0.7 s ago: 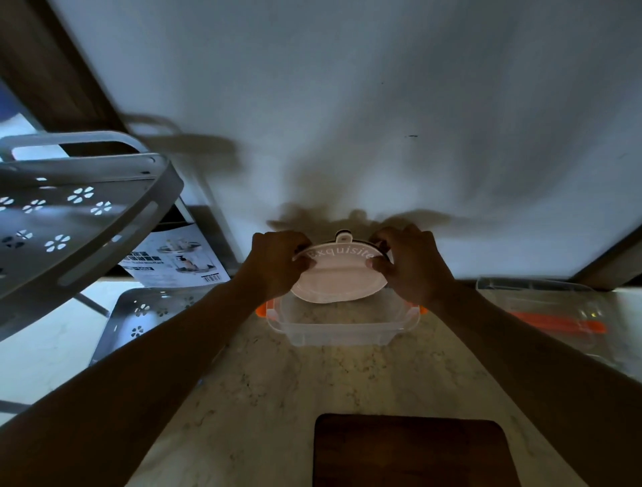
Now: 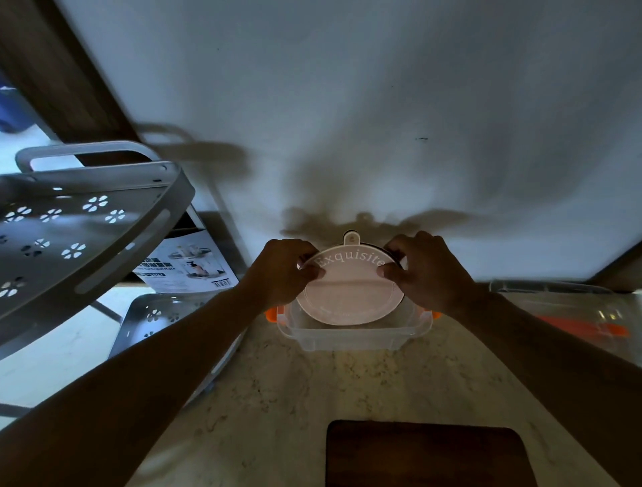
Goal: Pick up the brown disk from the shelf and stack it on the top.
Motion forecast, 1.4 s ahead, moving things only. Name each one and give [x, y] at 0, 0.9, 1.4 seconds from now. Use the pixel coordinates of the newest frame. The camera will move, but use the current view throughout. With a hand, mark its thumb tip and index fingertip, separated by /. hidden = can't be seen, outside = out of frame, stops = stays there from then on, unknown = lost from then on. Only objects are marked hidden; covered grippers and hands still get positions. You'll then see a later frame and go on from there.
left hand: [321, 269]/[320, 262] [320, 259]/[318, 253] [315, 258]/[315, 251]

